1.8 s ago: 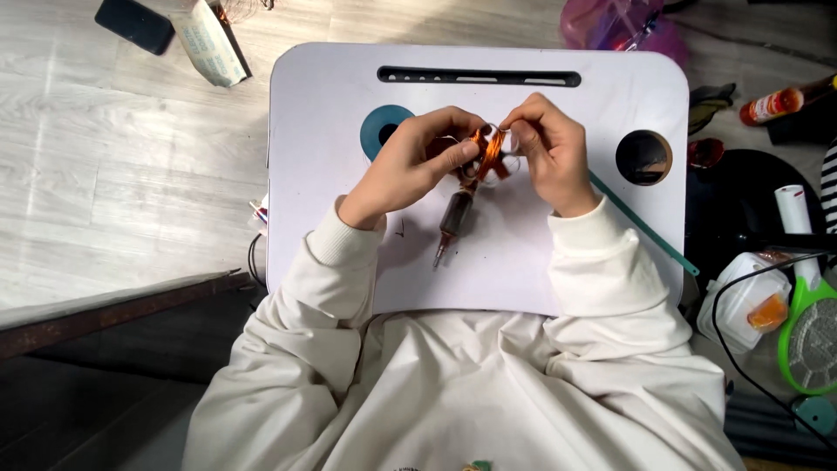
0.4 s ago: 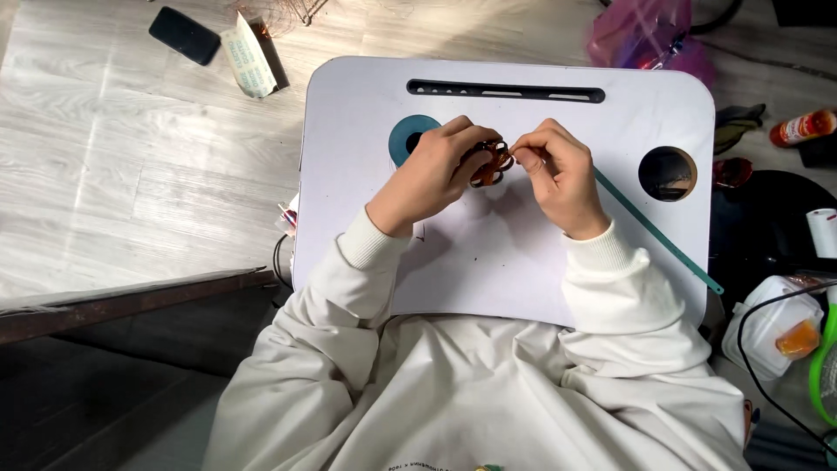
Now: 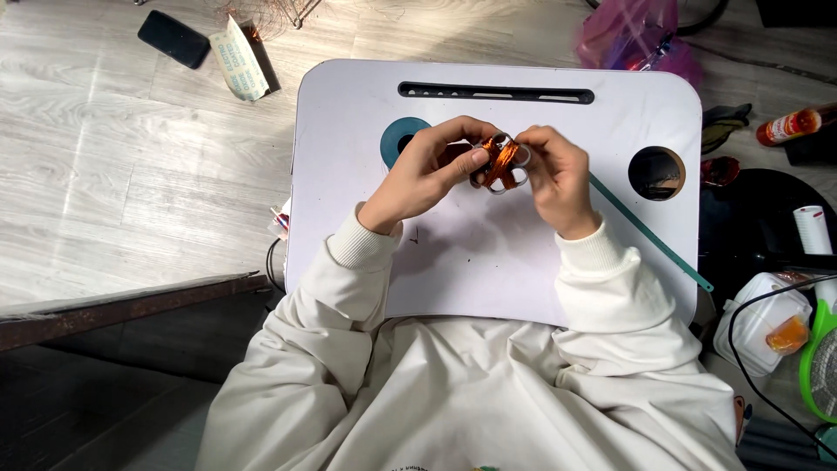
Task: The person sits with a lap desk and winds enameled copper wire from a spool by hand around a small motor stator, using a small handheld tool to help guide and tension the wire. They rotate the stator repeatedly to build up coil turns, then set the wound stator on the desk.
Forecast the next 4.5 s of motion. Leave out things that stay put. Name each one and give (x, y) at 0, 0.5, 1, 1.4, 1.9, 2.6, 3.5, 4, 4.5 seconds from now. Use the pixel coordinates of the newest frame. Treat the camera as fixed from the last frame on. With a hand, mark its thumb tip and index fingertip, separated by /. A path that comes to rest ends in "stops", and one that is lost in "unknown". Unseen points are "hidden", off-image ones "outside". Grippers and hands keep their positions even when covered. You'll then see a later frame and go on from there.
small copper-wound motor stator: (498, 162) (477, 103) (487, 115) (479, 117) (474, 154) (480, 186) (474, 147) (471, 143) (464, 120)
left hand: (484, 150)/(501, 138) (467, 118)/(462, 94) (474, 124)/(471, 102) (465, 121)/(465, 101) (477, 166)/(481, 143) (487, 196)/(487, 170) (478, 152)/(465, 124) (467, 153)/(455, 131) (460, 125)/(447, 103)
right hand: (519, 145)/(510, 151) (493, 169)/(485, 172) (487, 168)/(479, 177) (494, 169)/(485, 178) (499, 152)/(496, 158) (510, 162)/(498, 170) (487, 174)/(482, 192) (490, 186)/(480, 186) (489, 178)/(481, 191)

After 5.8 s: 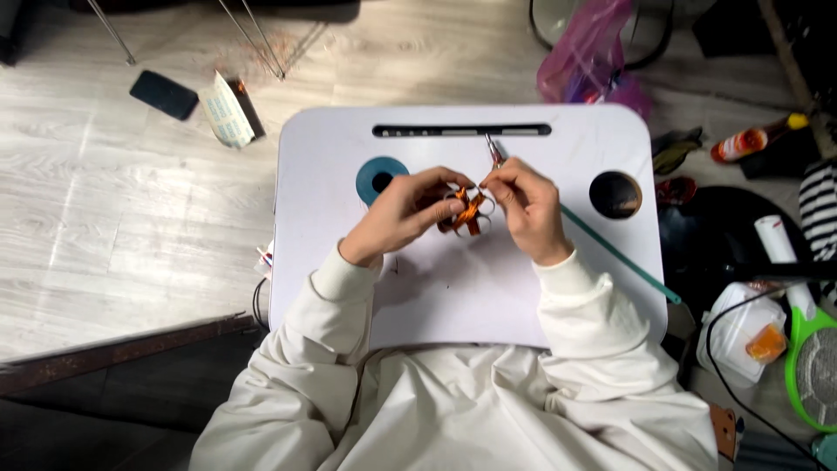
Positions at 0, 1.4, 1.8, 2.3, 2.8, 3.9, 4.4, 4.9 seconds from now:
small copper-wound motor stator: (466, 209) (460, 200) (442, 158) (445, 183) (471, 190) (482, 209) (446, 173) (463, 206)
left hand: (462, 205)/(469, 185) (457, 192)/(461, 176) (431, 158)/(426, 138) (445, 182)/(444, 160) (458, 190)/(462, 166) (472, 207)/(480, 190) (436, 172)/(435, 151) (451, 203)/(464, 185)
right hand: (489, 179)/(483, 190) (478, 166)/(472, 181) (452, 195)/(448, 212) (471, 174)/(469, 184) (489, 174)/(487, 188) (504, 194)/(493, 194) (461, 196)/(456, 214) (489, 178)/(488, 192)

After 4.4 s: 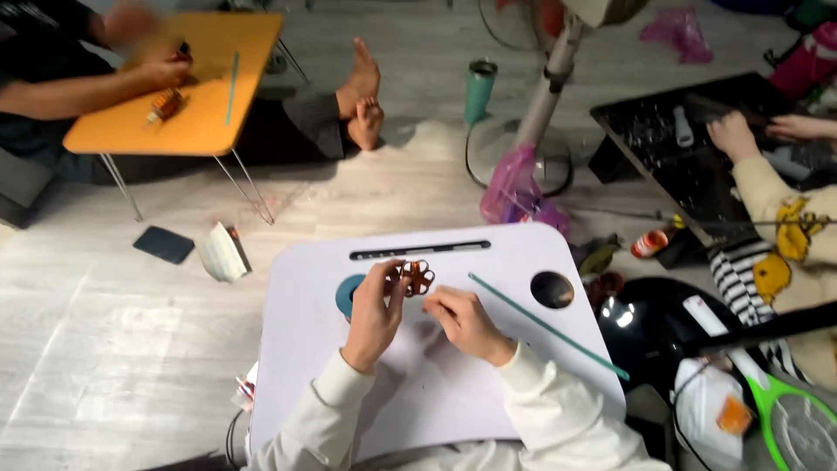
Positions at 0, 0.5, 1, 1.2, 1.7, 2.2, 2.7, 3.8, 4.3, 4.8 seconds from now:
small copper-wound motor stator: (413, 279) (430, 306) (435, 271) (430, 270) (422, 266) (420, 254) (421, 276) (427, 284) (433, 283) (437, 287)
left hand: (405, 279)/(403, 261) (420, 304)/(430, 288) (423, 269)/(421, 254) (415, 269)/(414, 255) (409, 267)/(405, 252) (415, 262)/(404, 246) (422, 286)/(435, 277) (432, 290)/(433, 291) (438, 297)/(439, 286) (436, 297)/(441, 296)
right hand: (428, 298)/(426, 314) (450, 281)/(451, 292) (436, 293)/(442, 315) (433, 299)/(435, 320) (433, 307)/(433, 325) (432, 318)/(426, 321) (444, 294)/(439, 304) (451, 294)/(447, 304) (448, 296)/(444, 302) (451, 292)/(447, 297)

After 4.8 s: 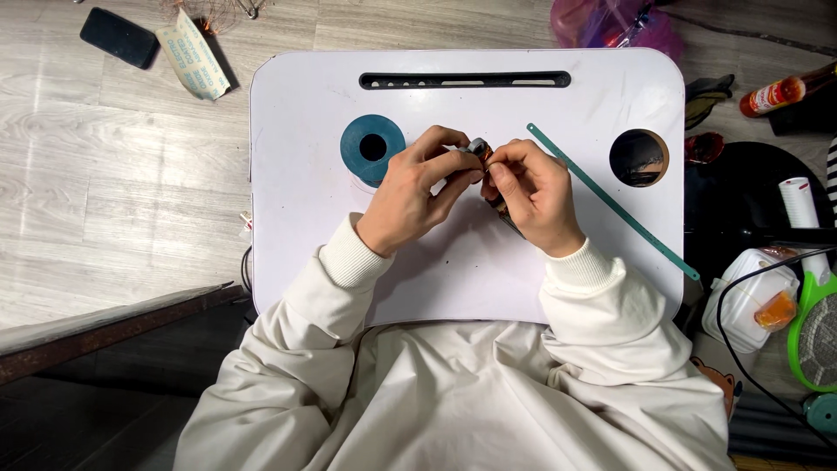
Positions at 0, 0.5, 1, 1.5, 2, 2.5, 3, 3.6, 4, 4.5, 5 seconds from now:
small copper-wound motor stator: (476, 156) (476, 155) (469, 164) (473, 174) (460, 193) (469, 185) (469, 186) (470, 180) (452, 173) (454, 173) (455, 162)
left hand: (473, 170)/(480, 170) (476, 173)/(481, 171) (472, 166)/(476, 167) (477, 176)/(476, 180) (476, 185)/(473, 197) (476, 175)/(471, 186) (476, 178)/(473, 186) (472, 178)/(470, 187) (457, 169)/(460, 177) (463, 168)/(462, 169) (464, 180)/(462, 150)
right hand: (494, 164)/(487, 169) (492, 158)/(485, 164) (489, 174)/(483, 176) (485, 179)/(485, 178) (488, 172)/(487, 177) (485, 180)/(485, 177) (490, 174)/(489, 184) (496, 171)/(493, 179) (515, 161)/(510, 168) (500, 157)/(496, 161) (510, 152)/(506, 158)

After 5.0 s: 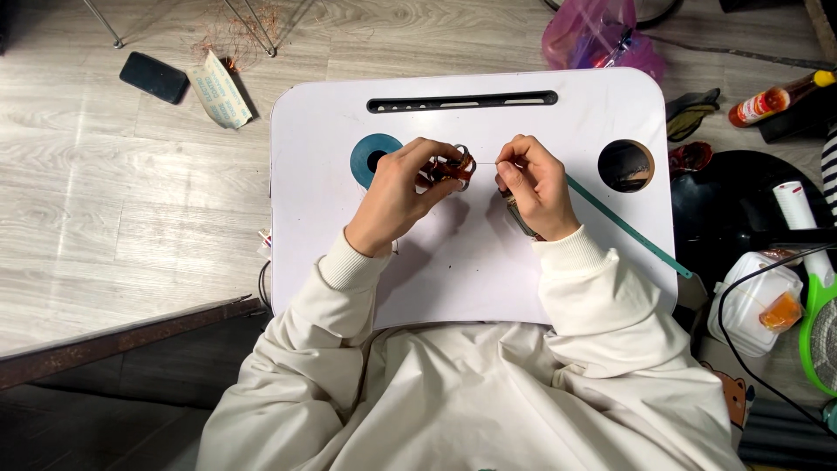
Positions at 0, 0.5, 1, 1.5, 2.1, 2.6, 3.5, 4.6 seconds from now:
small copper-wound motor stator: (452, 167) (474, 164) (481, 185) (483, 178) (476, 179) (473, 165) (480, 183) (492, 176)
motor armature with metal shaft: (521, 215) (521, 215) (521, 215) (495, 224) (534, 218) (523, 188) (516, 201) (516, 201)
left hand: (461, 184)/(459, 157) (463, 160)/(477, 149) (475, 191)/(474, 168) (477, 183)/(469, 163) (474, 187)/(477, 167) (466, 171)/(460, 149) (475, 188)/(476, 171) (493, 193)/(500, 152)
right hand: (503, 160)/(499, 165) (499, 159)/(496, 164) (489, 168)/(484, 167) (486, 221)/(488, 206) (520, 220)/(516, 196) (503, 196)/(506, 164) (505, 202)/(482, 191) (501, 177)/(504, 175)

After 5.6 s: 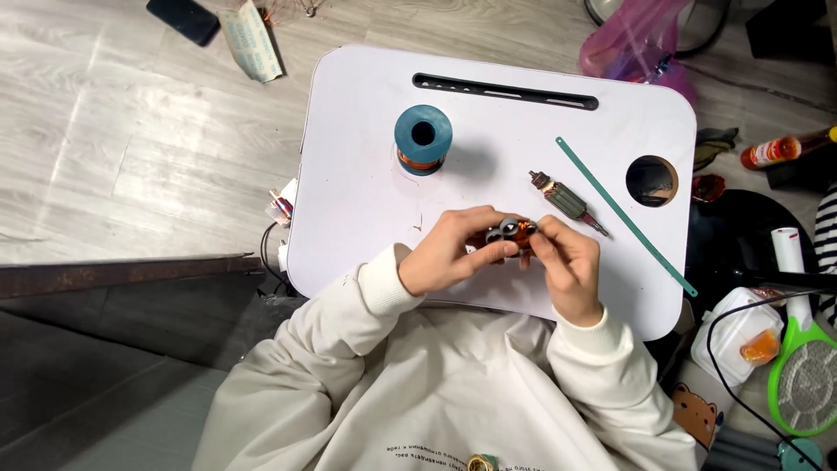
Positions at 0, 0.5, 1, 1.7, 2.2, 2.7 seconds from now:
small copper-wound motor stator: (511, 233) (439, 213) (352, 61) (353, 96) (353, 84) (351, 86)
left hand: (514, 245)/(524, 222) (436, 217)/(444, 195) (353, 77)/(351, 46) (373, 93)/(375, 66) (375, 103)/(378, 86) (375, 103)/(380, 87)
right hand: (536, 231)/(521, 249) (517, 247)/(502, 241) (505, 253)/(495, 244) (353, 423)/(331, 407) unknown

